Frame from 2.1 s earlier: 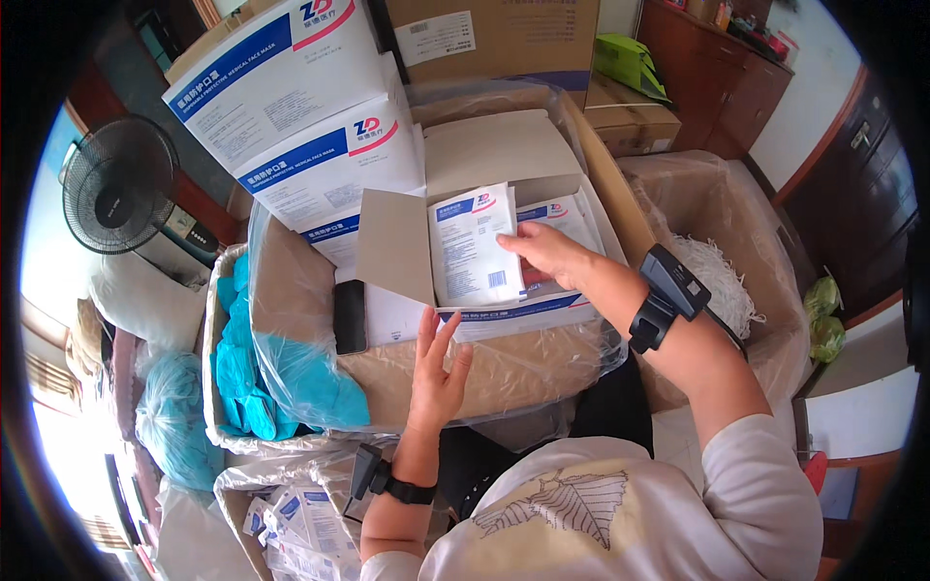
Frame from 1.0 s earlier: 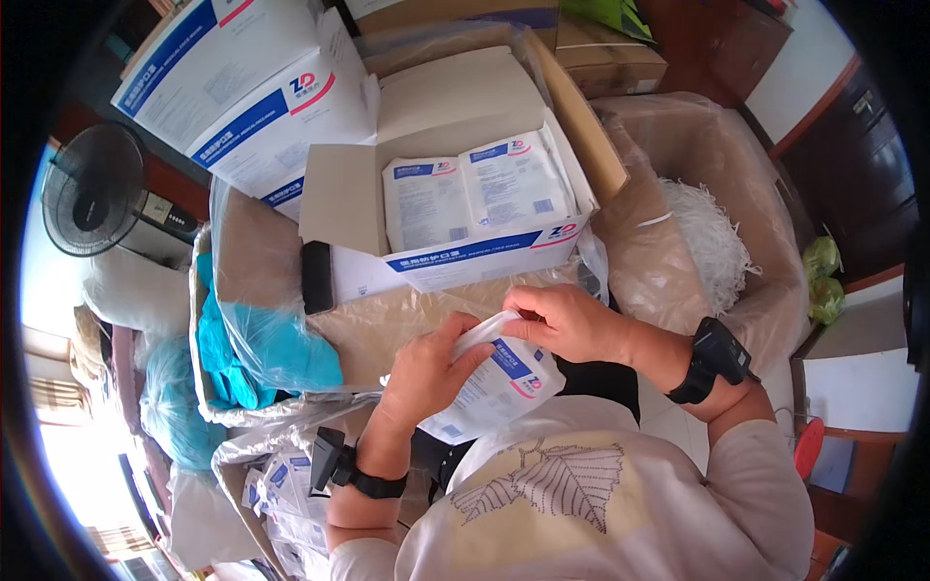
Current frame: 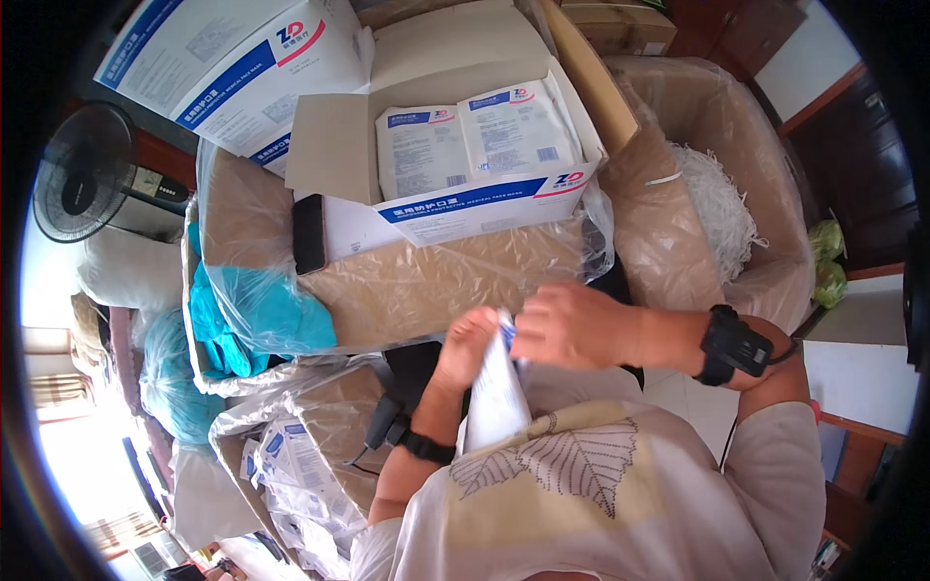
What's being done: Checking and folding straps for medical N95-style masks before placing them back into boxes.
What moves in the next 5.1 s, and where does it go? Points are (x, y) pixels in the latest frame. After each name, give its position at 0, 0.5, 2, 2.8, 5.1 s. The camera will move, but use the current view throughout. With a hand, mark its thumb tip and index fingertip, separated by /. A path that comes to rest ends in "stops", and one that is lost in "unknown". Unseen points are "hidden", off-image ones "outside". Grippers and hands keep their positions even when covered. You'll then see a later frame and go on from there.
white mask packets: (497, 392) (439, 329) (467, 363) (455, 365) (324, 481)
teal folded mask: hidden hidden (477, 296) (561, 371) (585, 310)
teal folded mask: hidden hidden hidden (461, 335) (459, 246)
white elastic straps: hidden hidden hidden (531, 426) (530, 322)
left hand: (488, 315)/(500, 324) (365, 274)/(381, 280) (420, 316)/(428, 307) (398, 342)/(405, 328) (342, 477)/(330, 466)
right hand: (529, 353)/(527, 343) (547, 380)/(564, 367) (469, 352)/(470, 339) (498, 337)/(494, 317) (533, 236)/(523, 228)

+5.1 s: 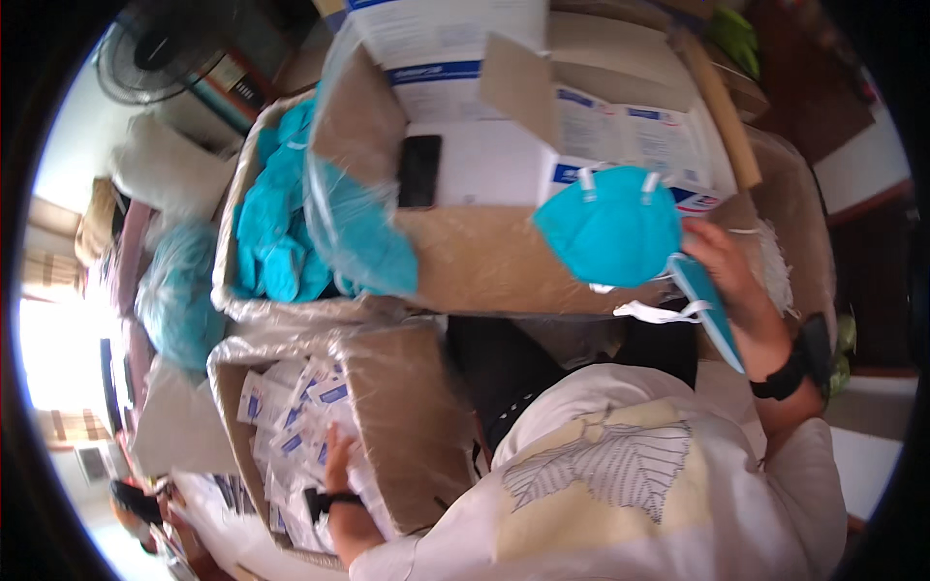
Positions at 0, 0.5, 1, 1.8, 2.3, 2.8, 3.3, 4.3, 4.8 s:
teal folded mask: (708, 309) (673, 367) (698, 346) (595, 314) (596, 332) (613, 340) (579, 372) (542, 340) (530, 384)
teal folded mask: (610, 225) (591, 285) (535, 306) (593, 311) (592, 327) (611, 337) (576, 371) (523, 334) (524, 383)
white elastic straps: (657, 311) (623, 211) (594, 233) (600, 268) (632, 307) (608, 305) (614, 353) (566, 317) (569, 325)
left hand: (344, 444)/(332, 428) (527, 331)/(534, 291) (515, 294)/(513, 268) (554, 294)/(574, 285) (591, 320)/(595, 301) (624, 301)/(625, 259) (646, 314)/(626, 290) (581, 225)/(573, 242) (569, 336)/(573, 288)
right hand: (685, 235)/(669, 228) (644, 295)/(628, 306) (698, 309)/(684, 325) (627, 318)/(622, 292) (639, 324)/(636, 278) (614, 328)/(608, 316) (624, 331)/(607, 344) (582, 325)/(557, 358) (590, 346)/(583, 351)

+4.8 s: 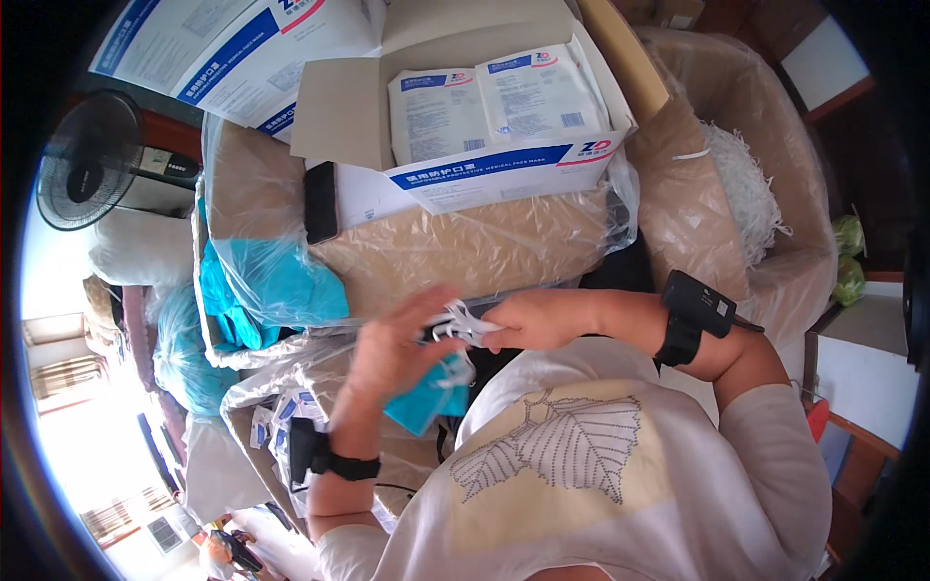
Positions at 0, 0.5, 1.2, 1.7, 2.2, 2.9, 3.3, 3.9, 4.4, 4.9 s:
teal folded mask: (427, 395) (459, 415) (445, 442) (423, 432) (448, 415) (444, 418) (450, 414) (442, 415) (423, 429) (398, 421)
teal folded mask: (421, 395) (453, 414) (441, 442) (417, 432) (442, 415) (438, 418) (444, 414) (436, 415) (418, 428) (392, 420)
white elastic straps: (461, 328) (506, 337) (532, 386) (464, 350) (478, 321) (493, 333) (504, 333) (487, 324) (501, 366) (450, 366)
left hand: (458, 341)/(450, 293) (506, 353)/(511, 355) (502, 402)/(478, 413) (460, 368)/(455, 388) (476, 335)/(485, 358) (485, 353)/(491, 355) (493, 355)/(492, 356) (481, 355)/(483, 359) (475, 384)/(452, 386) (436, 374)/(428, 382)
right hand: (488, 345)/(493, 345) (508, 349)/(525, 355) (573, 384)/(614, 385) (653, 316)/(677, 328) (488, 337)/(501, 365) (493, 349)/(508, 363) (497, 358)/(503, 371) (497, 356)/(509, 363) (568, 372)/(576, 384) (622, 358)/(631, 378)

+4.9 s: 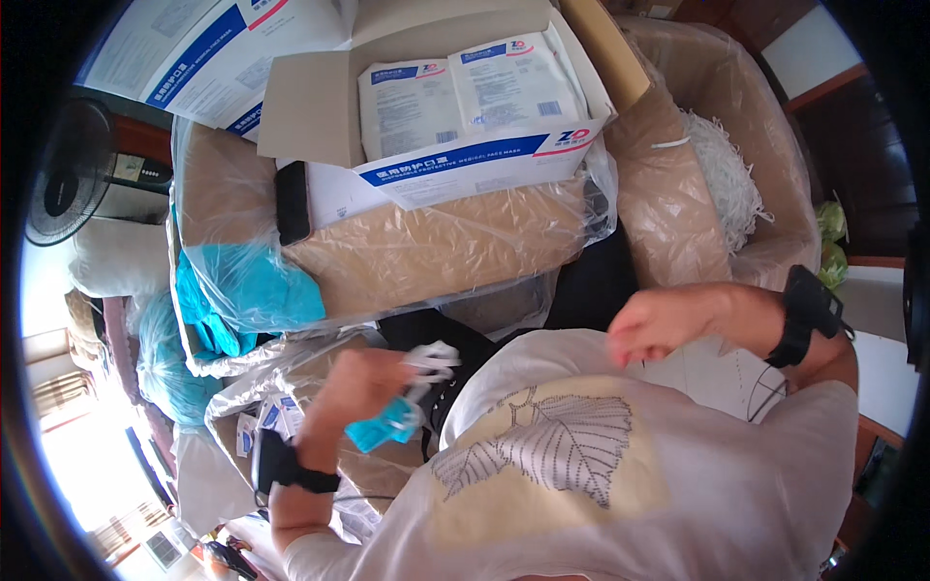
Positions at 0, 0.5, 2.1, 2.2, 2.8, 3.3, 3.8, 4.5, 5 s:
teal folded mask: (381, 424) (435, 365) (423, 289) (361, 273) (366, 315) (434, 299) (433, 315) (253, 299) (338, 299)
teal folded mask: (375, 424) (404, 372) (418, 289) (356, 274) (360, 312) (430, 296) (430, 312) (250, 299) (338, 299)
white elastic straps: (430, 366) (378, 287) (427, 341) (453, 387) (424, 187) (432, 238) (473, 279) (468, 394) hidden
left hand: (417, 375)/(408, 383) (343, 289)/(373, 254) (365, 264)/(372, 276) (345, 263)/(354, 277) (344, 244)/(367, 263) (420, 268)/(407, 230) (423, 252)/(413, 257) (211, 295)/(220, 283) (318, 318)/(311, 298)
right hand: (607, 350)/(617, 370) (492, 304)/(492, 292) (479, 431)/(474, 424) (495, 460)/(490, 453) (409, 288)/(407, 237) (443, 293)/(460, 266) (480, 300)/(492, 303) (525, 398)/(508, 376) (712, 104)/(710, 106)

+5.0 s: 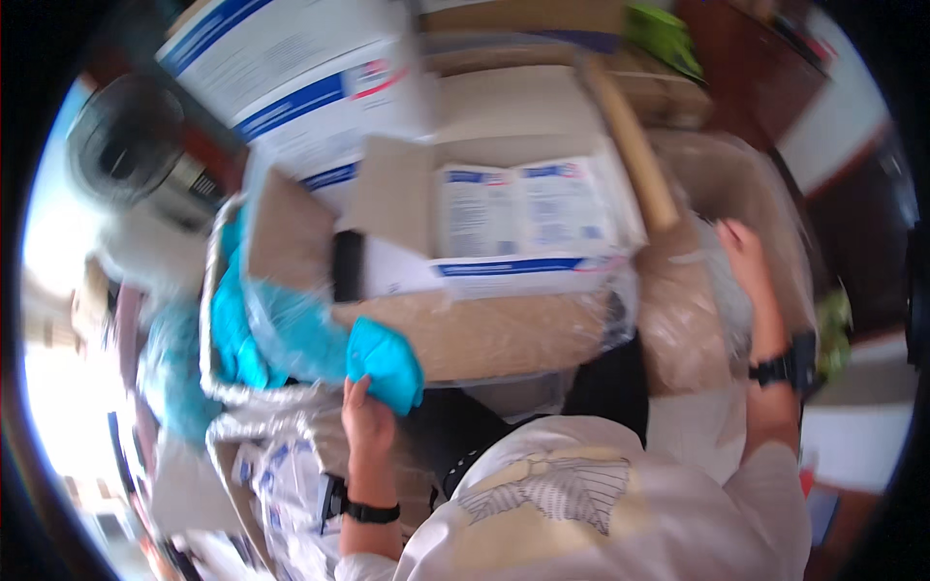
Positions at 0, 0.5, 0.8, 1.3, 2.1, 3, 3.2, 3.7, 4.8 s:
teal folded mask: (384, 363) (231, 295) hidden hidden hidden hidden hidden hidden hidden
teal folded mask: (384, 363) (231, 295) hidden hidden hidden hidden hidden hidden hidden
white mask packets: (564, 205) (564, 205) (564, 205) (568, 211) (625, 109) (502, 428) (503, 443) (478, 377) (493, 378)
left hand: (362, 375)/(357, 356) (213, 317)/(212, 323) (258, 304)/(274, 297) (521, 285)/(523, 243) (502, 186)/(478, 149) (522, 389)/(512, 385) (508, 380)/(507, 388) (447, 303)/(453, 314) (428, 334)/(445, 338)
right hand: (726, 226)/(725, 227) (698, 259)/(695, 263) (621, 223)/(591, 223) (562, 183)/(583, 171) (673, 84)/(659, 63) (538, 396)/(560, 383) (528, 395)/(537, 385) (544, 418)/(560, 407) (511, 359)/(514, 341)

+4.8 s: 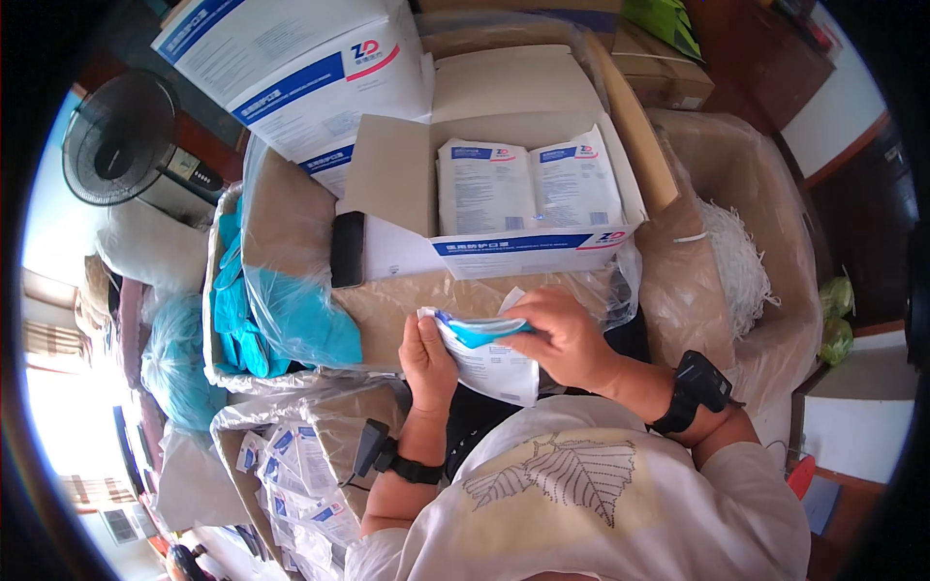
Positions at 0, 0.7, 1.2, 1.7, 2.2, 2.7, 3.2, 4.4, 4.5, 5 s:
white mask packets: (491, 360) (294, 485) hidden hidden hidden hidden hidden hidden hidden hidden
pair of teal folded masks: (487, 331) (603, 239) (533, 336) (594, 317) (598, 342) (560, 294) (528, 228) (544, 362) (532, 353) (459, 292)
left hand: (425, 317)/(443, 321) (270, 493)/(269, 504) (399, 381)/(395, 351) (560, 339)/(542, 307) (566, 346)/(556, 315) (501, 293)/(499, 275) (410, 283)/(402, 227) (587, 279)/(565, 242) (561, 262)/(542, 239) (425, 199)/(430, 229)
right hand: (509, 341)/(511, 322) (646, 191)/(608, 176) (571, 295)/(551, 268) (592, 309)/(598, 272) (585, 342)/(578, 311) (589, 323)/(580, 290) (640, 249)/(633, 216) (557, 320)/(544, 290) (556, 316)/(532, 272) (506, 373)/(486, 361)

